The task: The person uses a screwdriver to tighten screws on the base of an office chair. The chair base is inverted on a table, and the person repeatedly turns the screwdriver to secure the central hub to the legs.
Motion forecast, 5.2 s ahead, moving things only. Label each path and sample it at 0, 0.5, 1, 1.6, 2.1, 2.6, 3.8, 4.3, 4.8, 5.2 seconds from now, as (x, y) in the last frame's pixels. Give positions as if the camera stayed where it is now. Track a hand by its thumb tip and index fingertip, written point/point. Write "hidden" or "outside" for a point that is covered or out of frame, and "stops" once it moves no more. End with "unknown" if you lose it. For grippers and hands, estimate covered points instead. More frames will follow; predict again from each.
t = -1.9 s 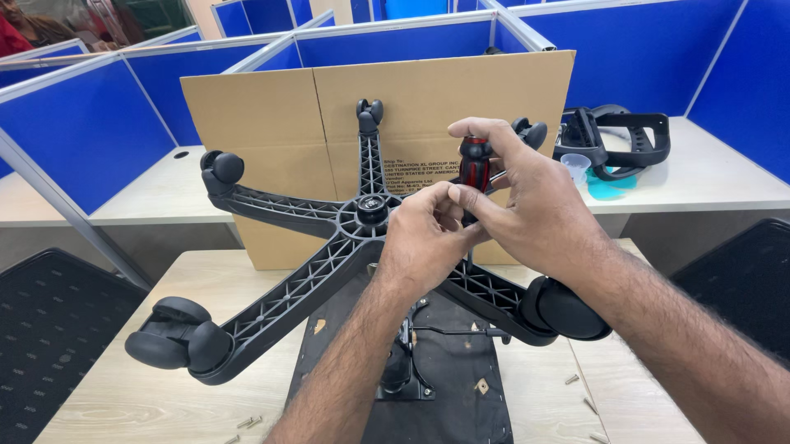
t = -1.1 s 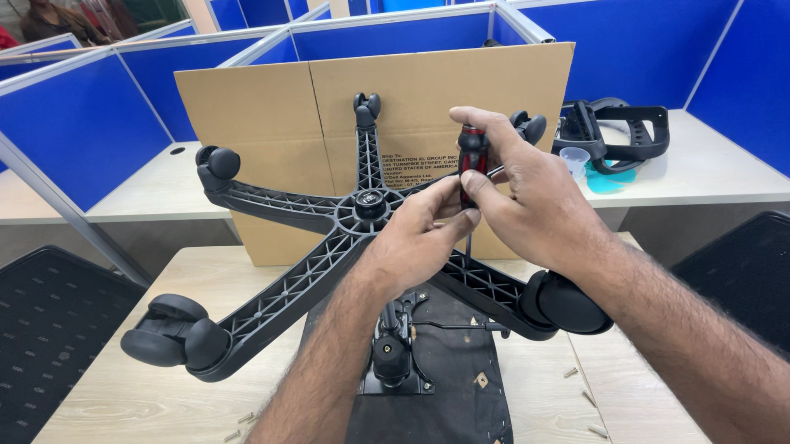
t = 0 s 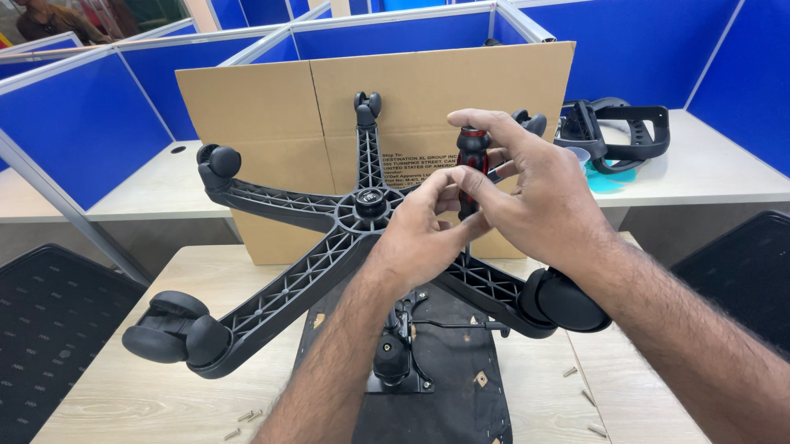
left hand: (496, 214)/(481, 178) (502, 225)/(466, 202) (488, 223)/(466, 191) (487, 223)/(465, 215) (480, 219)/(472, 197) (477, 218)/(485, 180) (479, 214)/(485, 180) (488, 213)/(480, 190) (487, 224)/(462, 208) (482, 217)/(467, 181)
right hand: (463, 173)/(456, 116) (461, 180)/(457, 125) (455, 183)/(452, 122) (465, 178)/(461, 119) (490, 170)/(461, 114) (487, 173)/(464, 115) (483, 174)/(460, 117) (471, 174)/(456, 121) (463, 177)/(451, 122) (492, 173)/(465, 119)

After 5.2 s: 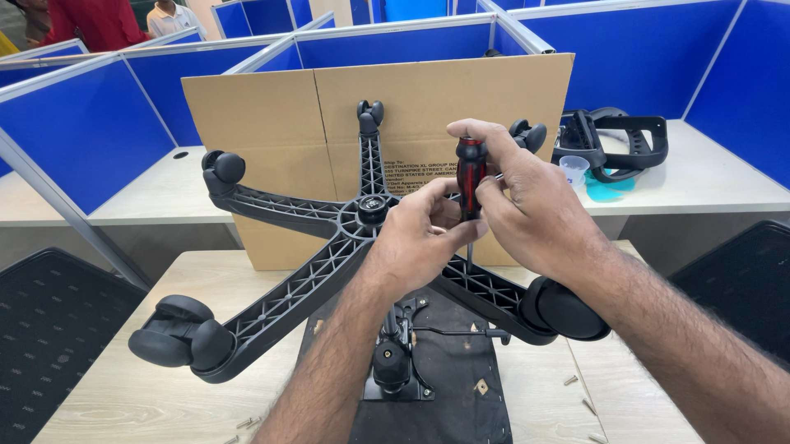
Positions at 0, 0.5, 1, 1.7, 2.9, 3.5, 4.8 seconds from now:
left hand: (481, 225)/(466, 190) (476, 222)/(483, 186) (487, 214)/(476, 174) (483, 217)/(487, 192) (480, 217)/(479, 189) (480, 225)/(484, 200) (480, 222)/(473, 203)
right hand: (491, 183)/(464, 130) (479, 184)/(462, 126) (464, 185)/(458, 131) (474, 179)/(461, 122) (489, 181)/(460, 123) (467, 189)/(462, 126) (465, 188)/(459, 126)

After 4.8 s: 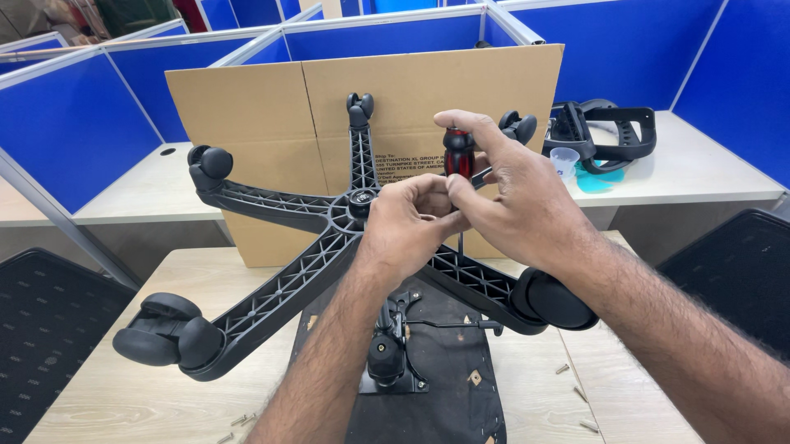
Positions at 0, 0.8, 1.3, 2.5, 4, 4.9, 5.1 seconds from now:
left hand: (469, 214)/(461, 196) (475, 221)/(455, 197) (470, 224)/(460, 209) (470, 222)/(450, 218) (469, 209)/(468, 198) (479, 209)/(470, 188) (469, 209)/(473, 175)
right hand: (452, 180)/(446, 118) (447, 189)/(439, 126) (445, 188)/(442, 121) (445, 179)/(433, 122) (450, 184)/(451, 116) (457, 176)/(447, 122) (471, 170)/(447, 112)

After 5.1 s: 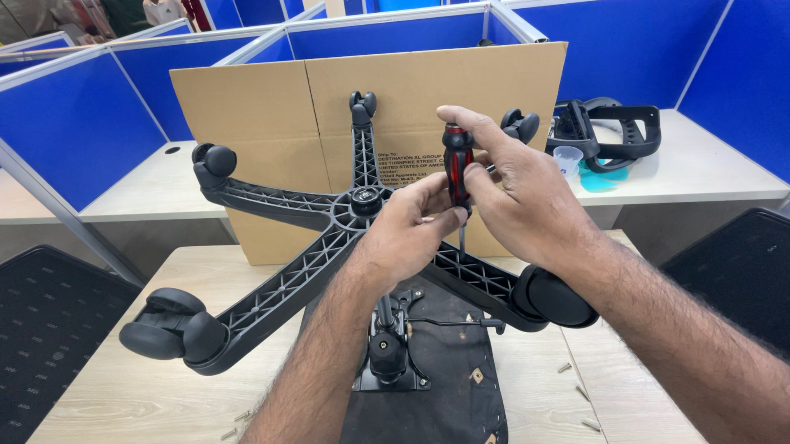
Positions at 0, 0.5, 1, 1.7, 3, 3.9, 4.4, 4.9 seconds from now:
left hand: (472, 207)/(476, 173) (472, 208)/(479, 177) (480, 213)/(462, 193) (475, 209)/(480, 184) (461, 213)/(472, 178) (480, 222)/(453, 195) (474, 220)/(461, 178) (466, 211)/(468, 162)
right hand: (473, 167)/(450, 109) (464, 171)/(443, 110) (452, 180)/(444, 116) (448, 183)/(439, 120) (476, 179)/(451, 120) (444, 181)/(441, 124) (481, 170)/(451, 113) (471, 170)/(447, 109)

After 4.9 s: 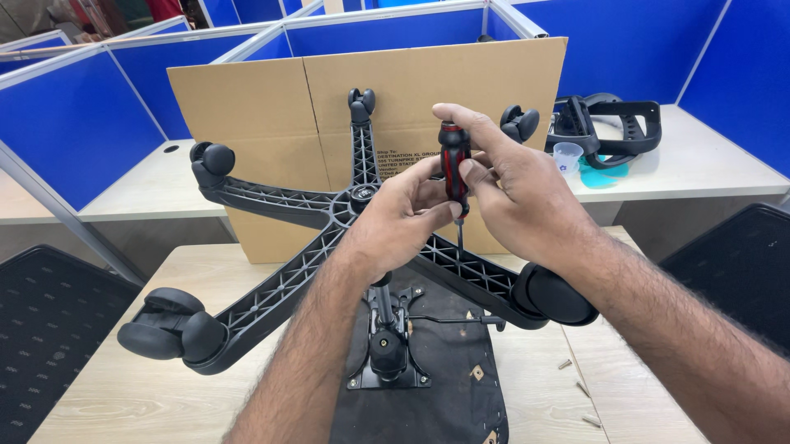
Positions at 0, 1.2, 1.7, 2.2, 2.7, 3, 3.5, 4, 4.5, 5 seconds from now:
red and black screwdriver: (456, 169) (460, 167) (448, 149) (431, 176) (439, 165) (432, 175) stops
left hand: (463, 207)/(464, 158) (467, 209)/(468, 152) (459, 196)/(448, 126) (467, 214)/(440, 189) (448, 203)/(451, 174) (464, 219)/(437, 202) (460, 215)/(436, 188) (454, 204)/(450, 176) (449, 208)/(458, 175) (456, 200)/(457, 177)
right hand: (467, 165)/(442, 104) (465, 180)/(456, 100) (449, 171)/(450, 85) (435, 192)/(425, 122) (438, 177)/(432, 102) (429, 179)/(418, 121) (431, 171)/(427, 113) (459, 164)/(430, 108) (475, 173)/(429, 115) (442, 173)/(427, 117)

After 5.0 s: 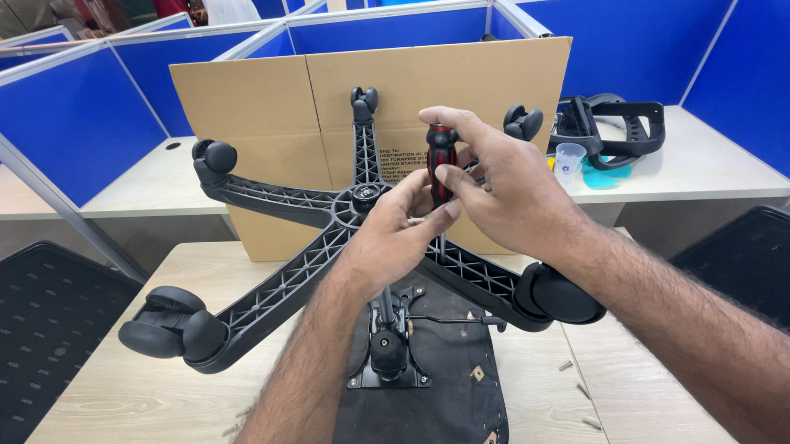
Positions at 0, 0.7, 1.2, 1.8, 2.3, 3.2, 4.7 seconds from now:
red and black screwdriver: (441, 171) (438, 173) (428, 183) (434, 178) (433, 177) (438, 173) (441, 178)
left hand: (461, 201)/(461, 177) (456, 207)/(464, 171) (469, 224)/(449, 181) (464, 226)/(435, 209) (457, 220)/(434, 206) (451, 212)/(454, 180) (458, 217)/(439, 177)
right hand: (447, 174)/(432, 117) (450, 167)/(423, 116) (429, 188)/(412, 128) (435, 183)/(422, 125) (444, 174)/(420, 122) (453, 176)/(428, 113) (432, 193)/(428, 125)

